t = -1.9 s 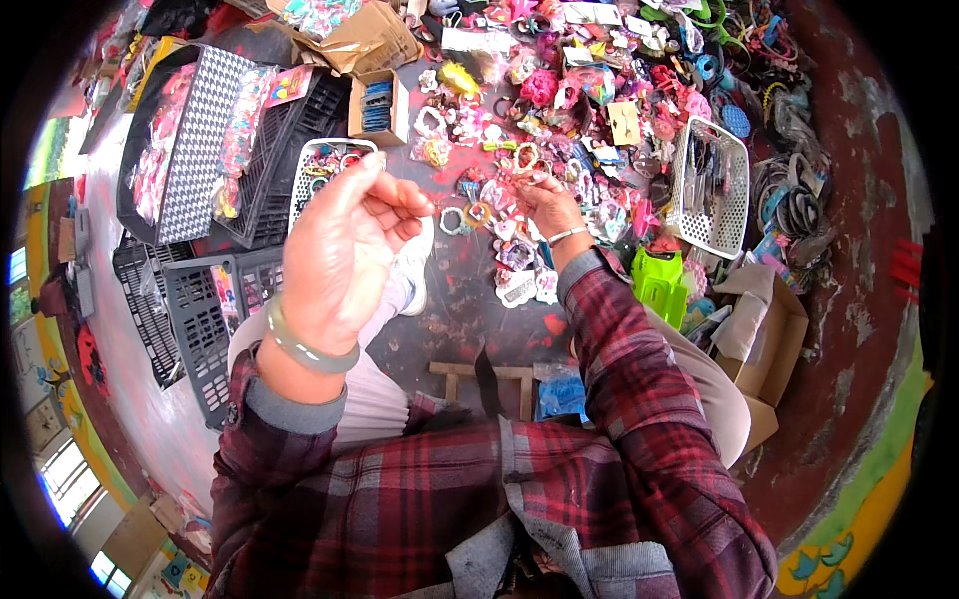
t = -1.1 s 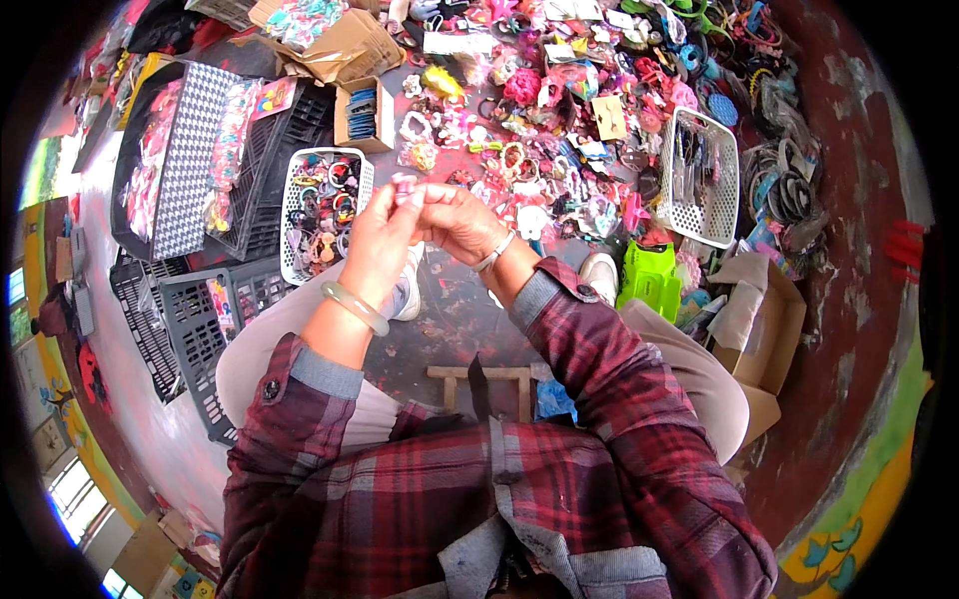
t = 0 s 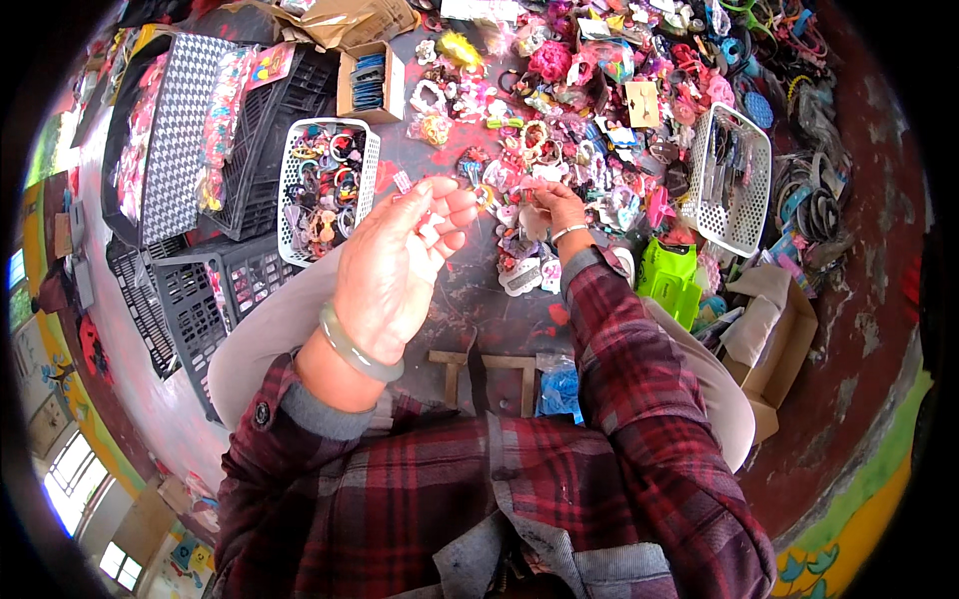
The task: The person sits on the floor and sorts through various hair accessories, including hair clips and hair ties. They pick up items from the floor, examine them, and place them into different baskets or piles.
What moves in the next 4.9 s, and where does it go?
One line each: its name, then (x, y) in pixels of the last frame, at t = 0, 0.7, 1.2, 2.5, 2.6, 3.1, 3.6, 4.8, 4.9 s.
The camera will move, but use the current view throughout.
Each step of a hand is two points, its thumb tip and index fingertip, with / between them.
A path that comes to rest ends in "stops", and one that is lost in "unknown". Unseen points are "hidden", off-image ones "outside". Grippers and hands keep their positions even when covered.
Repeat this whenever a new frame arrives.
pink hair clip: (402, 181) (150, 185) (190, 190) (362, 170) (353, 161) (362, 167) (386, 170) (390, 178) (391, 178)
red polka-dot hair clip: hidden (197, 202) (224, 218) (379, 227) (365, 219) (376, 232) (395, 239) (394, 246) (395, 247)
pale mint ring hair tie: (447, 216) (447, 216) hidden (401, 144) (402, 151) (403, 141) stops
small white hair clip: hidden hidden hidden (386, 177) (372, 170) (393, 192) (417, 199) (418, 208) (420, 208)
left hand: (419, 188)/(445, 186) (153, 184)/(191, 131) (202, 196)/(224, 168) (377, 177)/(382, 162) (361, 171)/(369, 159) (373, 181)/(384, 170) (395, 184)/(407, 162) (397, 197)/(413, 175) (398, 197)/(413, 176)
right hand: (535, 189)/(534, 189) (524, 146)/(521, 140) (434, 211)/(435, 196) (402, 204)/(400, 167) (422, 184)/(430, 145) (555, 174)/(563, 168) (486, 209)/(482, 183) (546, 192)/(551, 188) (545, 189)/(552, 188)

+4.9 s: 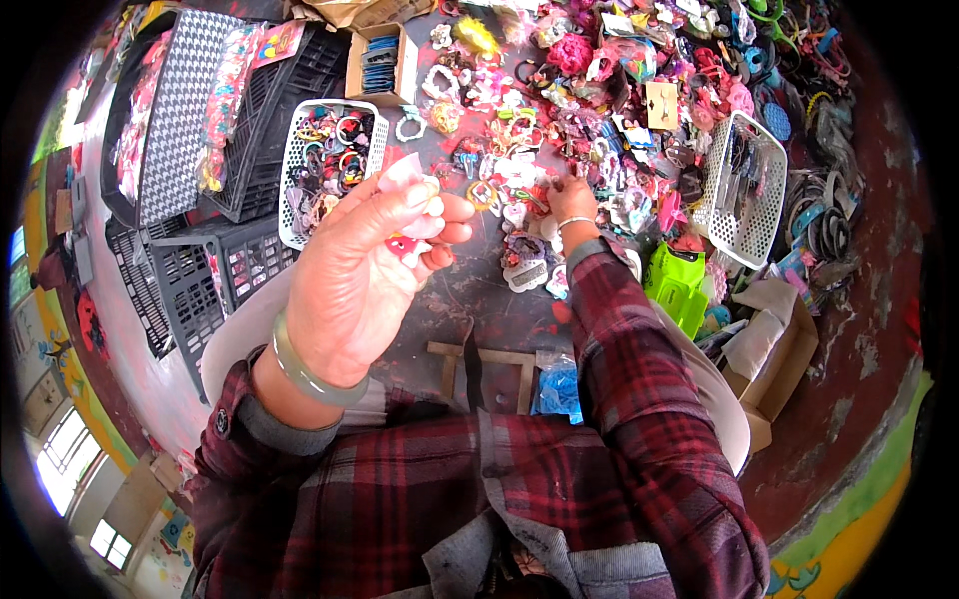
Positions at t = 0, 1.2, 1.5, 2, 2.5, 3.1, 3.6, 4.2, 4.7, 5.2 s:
pink hair clip: (402, 171) (369, 156) (358, 160) (365, 166) (371, 170) (380, 171) (376, 168) (396, 168) (400, 183) (418, 177)
red polka-dot hair clip: (403, 246) (368, 205) (380, 215) (389, 234) (394, 238) (400, 238) (399, 235) (410, 239) (414, 253) (426, 251)
pale pink bow clip: hidden (391, 178) (397, 201) (407, 218) (411, 222) (420, 226) (418, 222) (433, 228) (440, 241) (452, 240)
left hand: (409, 193)/(426, 168) (364, 157)/(377, 152) (383, 165)/(387, 148) (393, 175)/(403, 156) (397, 179)/(412, 161) (410, 178)/(423, 163) (403, 178)/(422, 154) (416, 182)/(439, 155) (427, 201)/(455, 167) (445, 201)/(470, 170)
right hand: (556, 184)/(563, 183) (407, 202)/(400, 225) (438, 171)/(431, 195) (532, 211)/(548, 198) (569, 187)/(573, 182) (570, 192)/(568, 180) (556, 147)/(543, 145) (574, 168)/(570, 172) (568, 237)/(588, 232) (543, 223)/(551, 213)

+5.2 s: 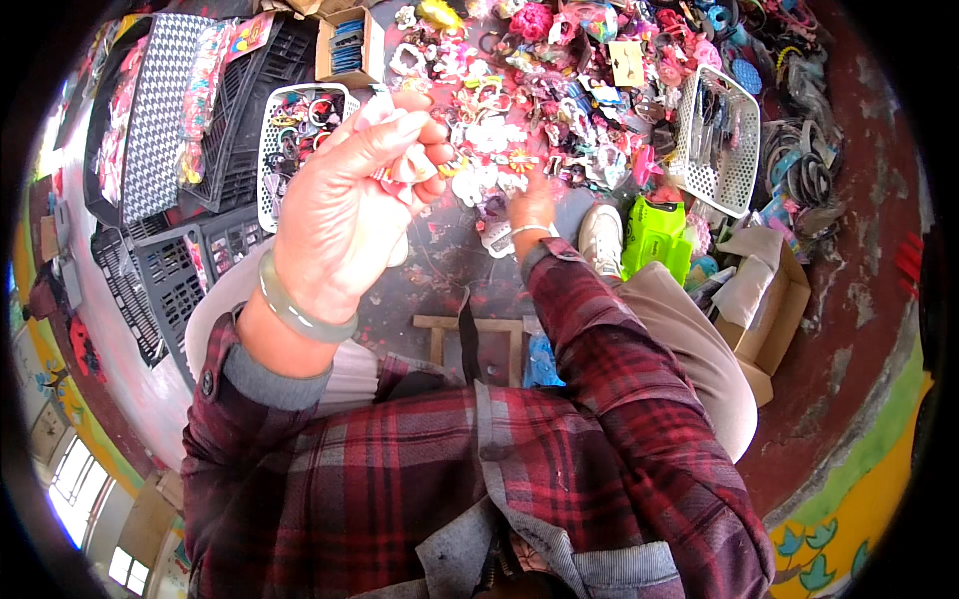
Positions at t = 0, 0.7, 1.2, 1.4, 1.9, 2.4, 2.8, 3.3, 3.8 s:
pink hair clip: (375, 109) (375, 111) (379, 113) (381, 112) (388, 115) (389, 118) (399, 116) (398, 119) (395, 124)
red polka-dot hair clip: (387, 177) (390, 177) (390, 179) (391, 177) (398, 178) (399, 181) stops
pale pink bow clip: (411, 165) (411, 166) (413, 168) (412, 168) (420, 171) (420, 174) (429, 173) stops
left hand: (400, 123)/(424, 102) (400, 128)/(425, 105) (404, 125)/(422, 107) (399, 125)/(421, 108) (403, 127)/(426, 111) (410, 134)/(425, 112) (421, 131)/(438, 111) (422, 132)/(437, 114) (413, 139)/(431, 120)
right hand: (517, 186)/(525, 176) (546, 158)/(536, 153) (565, 157)/(566, 150) (581, 157)/(593, 147) (511, 156)/(508, 151) (592, 157)/(597, 147) (601, 154)/(595, 149) (585, 151)/(565, 139) (572, 163)/(569, 164)

